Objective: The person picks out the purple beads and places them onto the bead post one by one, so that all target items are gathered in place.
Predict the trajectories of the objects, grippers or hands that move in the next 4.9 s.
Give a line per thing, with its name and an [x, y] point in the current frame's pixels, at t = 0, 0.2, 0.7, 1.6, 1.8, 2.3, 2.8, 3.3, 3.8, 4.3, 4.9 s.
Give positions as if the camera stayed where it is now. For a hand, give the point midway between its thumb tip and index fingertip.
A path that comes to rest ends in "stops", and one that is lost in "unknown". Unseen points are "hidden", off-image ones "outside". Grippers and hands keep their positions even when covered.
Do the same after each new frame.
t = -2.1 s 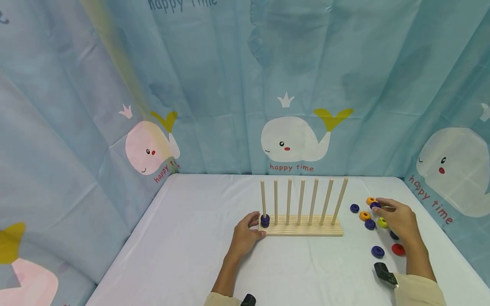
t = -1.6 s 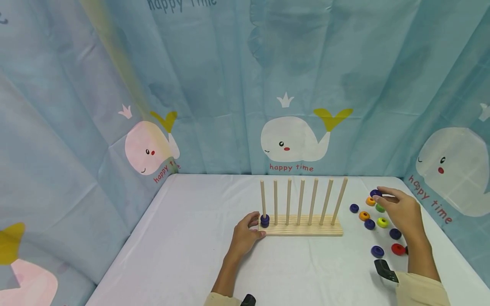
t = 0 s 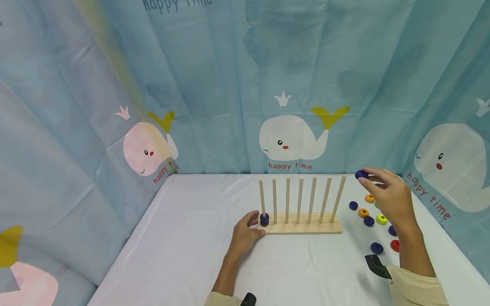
purple bead: [361, 175] [359, 173] [352, 166] [328, 166] [323, 167] [311, 169] [304, 169] [292, 172] [280, 173] [269, 177] [262, 178]
right hand: [361, 175] [359, 173] [350, 168] [326, 168] [321, 169] [309, 170] [300, 171] [288, 175] [275, 176] [265, 179] [258, 180]

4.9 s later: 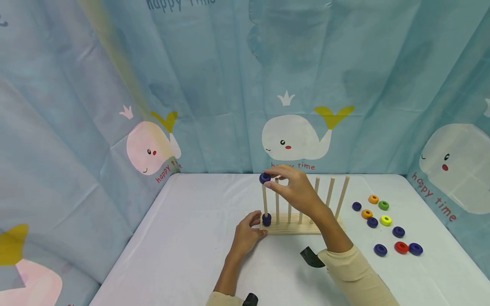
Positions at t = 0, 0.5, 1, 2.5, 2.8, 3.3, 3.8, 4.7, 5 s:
purple bead: [265, 178] [266, 214] stops
right hand: [260, 180] [260, 180] [267, 177] [328, 176] [337, 176] [350, 176] [357, 175] [364, 181] [361, 187]

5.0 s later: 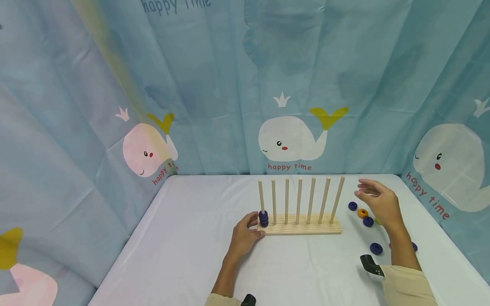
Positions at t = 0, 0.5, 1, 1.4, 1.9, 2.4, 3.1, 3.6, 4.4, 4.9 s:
purple bead: [352, 206] [352, 206] [352, 206] [352, 206] [351, 208] [350, 207] [355, 192] [359, 183] [358, 175] [349, 173]
right hand: [357, 187] [351, 195] [349, 200] [349, 204] [347, 207] [347, 207] [352, 192] [357, 182] [357, 174] [348, 173]

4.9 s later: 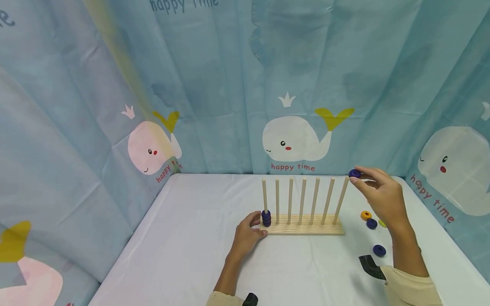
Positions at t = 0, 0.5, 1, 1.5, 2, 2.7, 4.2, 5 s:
purple bead: [354, 174] [347, 168] [326, 167] [306, 171] [293, 174] [282, 176] [264, 180] [266, 210]
right hand: [352, 174] [344, 169] [323, 168] [302, 173] [289, 176] [276, 178] [260, 181] [277, 177]

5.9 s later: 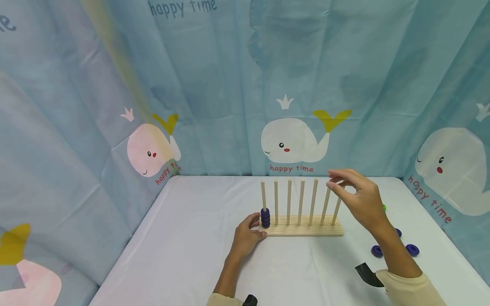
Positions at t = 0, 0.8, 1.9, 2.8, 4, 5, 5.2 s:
purple bead: [413, 250] [413, 250] [413, 250] [413, 250] [410, 243] [390, 211] [384, 206]
right hand: [327, 180] [365, 198] [414, 224] [411, 245] [408, 245] [388, 211] [382, 207]

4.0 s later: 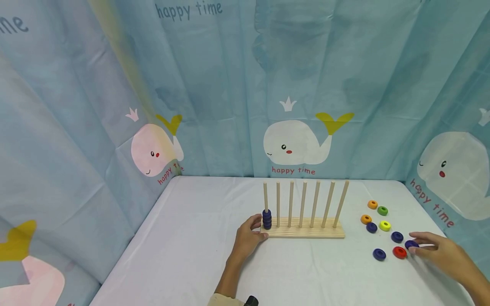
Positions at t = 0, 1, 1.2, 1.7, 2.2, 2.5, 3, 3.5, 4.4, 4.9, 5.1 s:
purple bead: [412, 246] [392, 214] [386, 208] [378, 197] [369, 191] [364, 187] [356, 182] [347, 179] [325, 175] [309, 174] [302, 175]
right hand: [410, 248] [390, 214] [384, 210] [375, 199] [368, 192] [363, 188] [354, 182] [343, 180] [323, 177] [306, 177] [299, 177]

